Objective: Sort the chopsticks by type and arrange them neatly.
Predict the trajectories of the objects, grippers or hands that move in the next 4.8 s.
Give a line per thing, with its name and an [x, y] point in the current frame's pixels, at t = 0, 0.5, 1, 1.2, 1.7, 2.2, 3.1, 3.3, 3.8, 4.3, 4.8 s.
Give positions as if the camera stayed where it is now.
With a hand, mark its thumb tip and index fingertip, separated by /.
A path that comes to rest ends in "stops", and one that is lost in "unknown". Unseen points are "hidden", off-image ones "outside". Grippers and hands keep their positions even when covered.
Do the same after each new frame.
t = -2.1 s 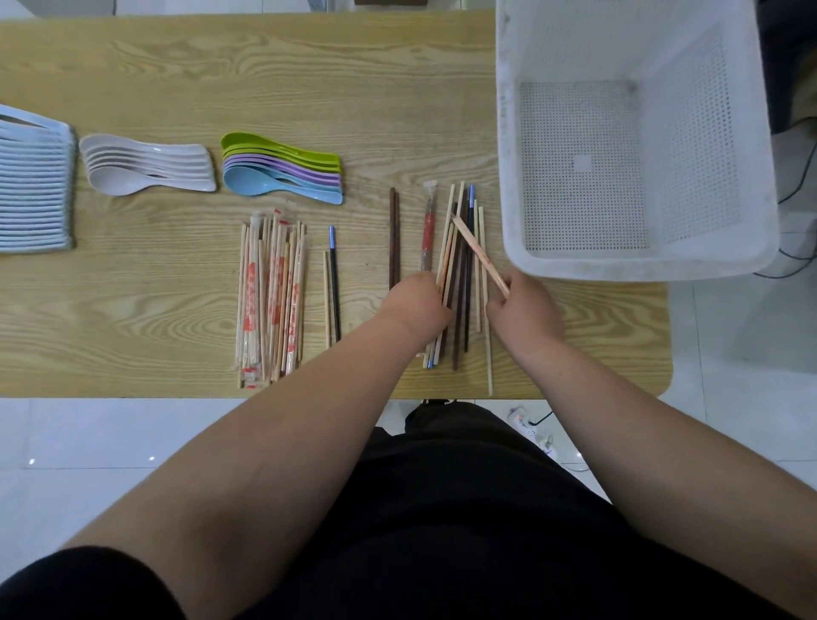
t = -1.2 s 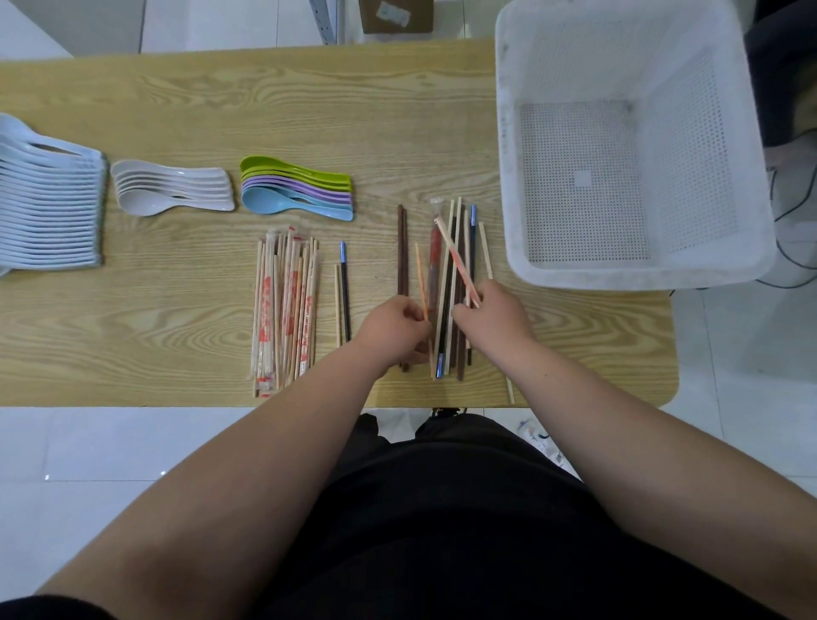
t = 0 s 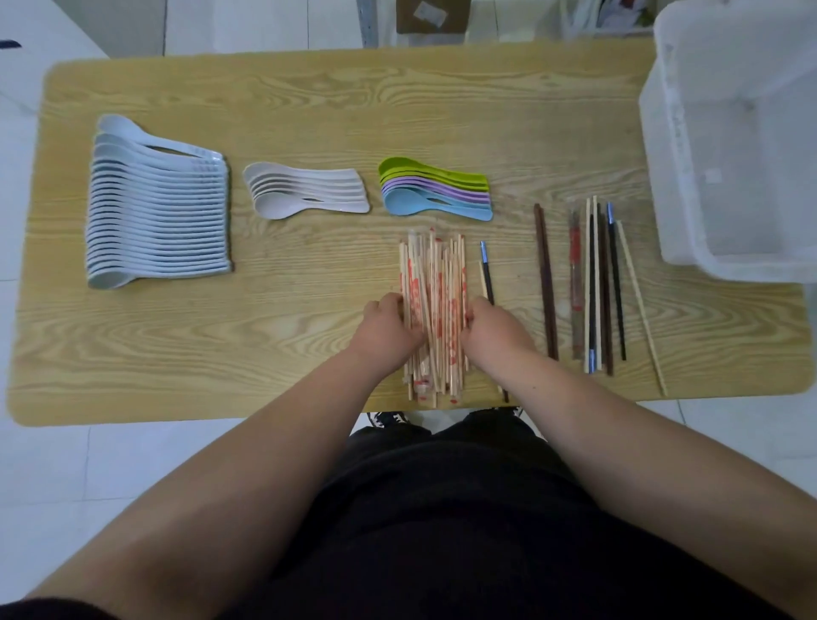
black chopstick with blue tip: [492, 307] [497, 321] [501, 299] [501, 299] [488, 300] [482, 295] stops
short bamboo chopstick: [495, 324] [493, 328] [493, 320] [486, 307] [483, 319] hidden hidden hidden hidden hidden hidden
dark brown chopstick pair: [546, 281] [546, 281] [546, 281] [547, 286] [497, 301] [492, 300] stops
wrapped dark chopstick pair with red label: [576, 284] [576, 284] [576, 284] [576, 284] [576, 284] [576, 284] [591, 284] [591, 284] [548, 287] [503, 308] [498, 307]
black chopstick with blue tip: [617, 281] [617, 281] [617, 281] [617, 281] [617, 281] [618, 279] [604, 286] [605, 285] [585, 266] [518, 289] [511, 295]
single dark brown chopstick: [606, 291] [606, 291] [606, 291] [606, 291] [606, 291] [606, 291] [600, 295] [602, 298] [594, 276] [512, 299] [507, 294]
long pale wooden chopstick: [641, 307] [641, 307] [641, 307] [641, 307] [641, 307] [642, 300] [661, 296] stops
left hand: [419, 328]/[399, 297] [432, 315]/[431, 277] [474, 346]/[499, 318] [474, 343]/[490, 316] [466, 336]/[481, 293] [495, 324]/[505, 297] [600, 304]/[587, 311] [592, 305]/[587, 312] [549, 299]/[545, 295] [498, 321]/[495, 302] [502, 312]/[503, 308]
right hand: [468, 321]/[468, 316] [495, 319]/[503, 307] [508, 289]/[508, 286] [551, 299]/[551, 284] [499, 320]/[503, 315] [620, 296]/[621, 283] [598, 313]/[609, 305] [595, 319]/[609, 323] [593, 302]/[590, 290] [523, 308]/[520, 302] [522, 320]/[519, 309]

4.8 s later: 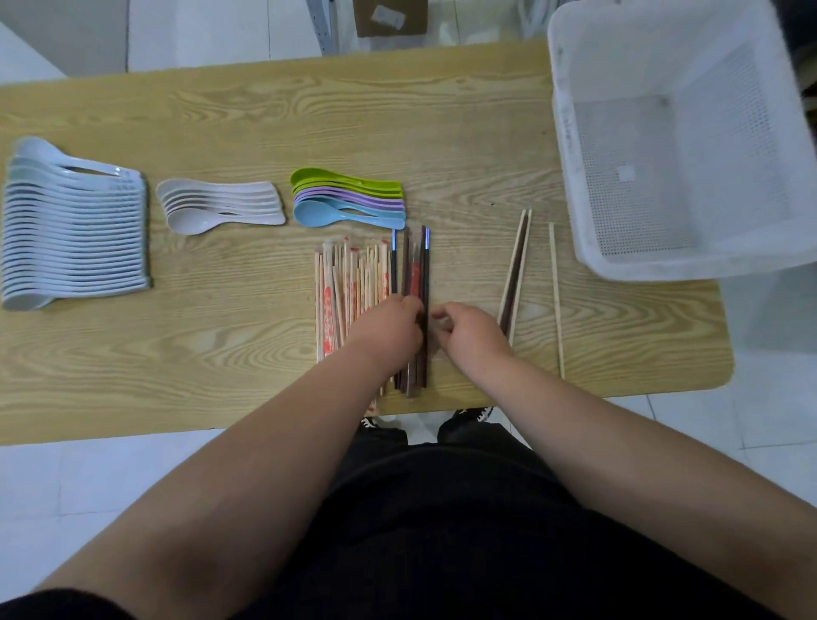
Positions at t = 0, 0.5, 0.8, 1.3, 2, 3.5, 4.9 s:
bundle of wrapped disposable chopsticks: [350, 314] [350, 314] [350, 314] [350, 314] [350, 314] [354, 322] [463, 283]
wrapped dark chopstick pair with red label: [414, 313] [415, 307] [415, 307] [415, 307] [415, 307] [415, 307] [493, 283]
single dark brown chopstick: [512, 289] [512, 289] [520, 293] [457, 293] [443, 297] [443, 297] hidden
black chopstick with blue tip: [509, 304] [509, 304] [516, 309] [517, 309] [506, 312] [454, 316] hidden
long pale wooden chopstick: [558, 307] [543, 309] [531, 307] [530, 308] [539, 311] [466, 318] [505, 282]
long pale wooden chopstick: [504, 295] [504, 294] [511, 296] [509, 296] [496, 302] [456, 307] hidden
long pale wooden chopstick: [517, 297] [517, 297] [521, 297] [519, 296] [526, 300] [460, 307] hidden
left hand: [412, 319]/[417, 314] [494, 323]/[488, 306] [502, 327]/[497, 311] [448, 324]/[446, 301] [490, 319]/[482, 313] [353, 335]/[303, 320] [468, 288]/[429, 257]
right hand: [434, 326]/[435, 314] [532, 314]/[544, 301] [522, 307]/[522, 302] [502, 314]/[525, 303] [520, 309]/[529, 301] [456, 309]/[458, 284] [503, 282]/[503, 253]

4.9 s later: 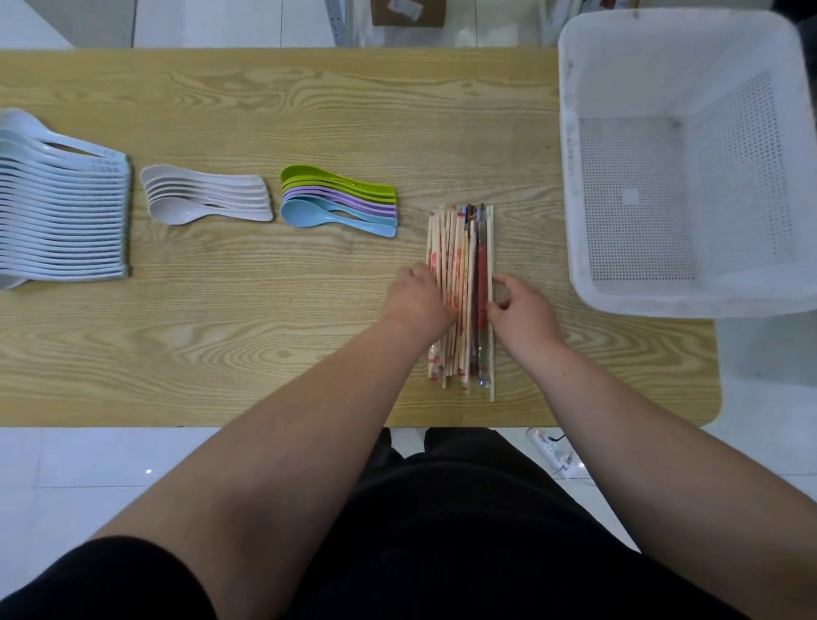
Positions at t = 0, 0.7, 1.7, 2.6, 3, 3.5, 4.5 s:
bundle of wrapped disposable chopsticks: [452, 297] [444, 295] [448, 288] [448, 285] [449, 286] [450, 286] [458, 257]
wrapped dark chopstick pair with red label: [481, 300] [479, 297] [480, 290] [479, 286] [480, 287] [480, 286] [486, 259]
long pale wooden chopstick: [492, 303] [492, 302] [492, 284] [492, 280] [492, 281] [492, 280] [499, 250]
left hand: [455, 304]/[418, 268] [449, 399]/[459, 315] [465, 382]/[466, 317] [449, 366]/[440, 303] [454, 321]/[422, 262] [442, 373]/[433, 293] [466, 343]/[469, 277]
right hand: [492, 301]/[495, 270] [479, 408]/[479, 316] [471, 382]/[476, 304] [463, 371]/[476, 304] [470, 304]/[491, 260] [470, 376]/[474, 299] [481, 343]/[482, 284]

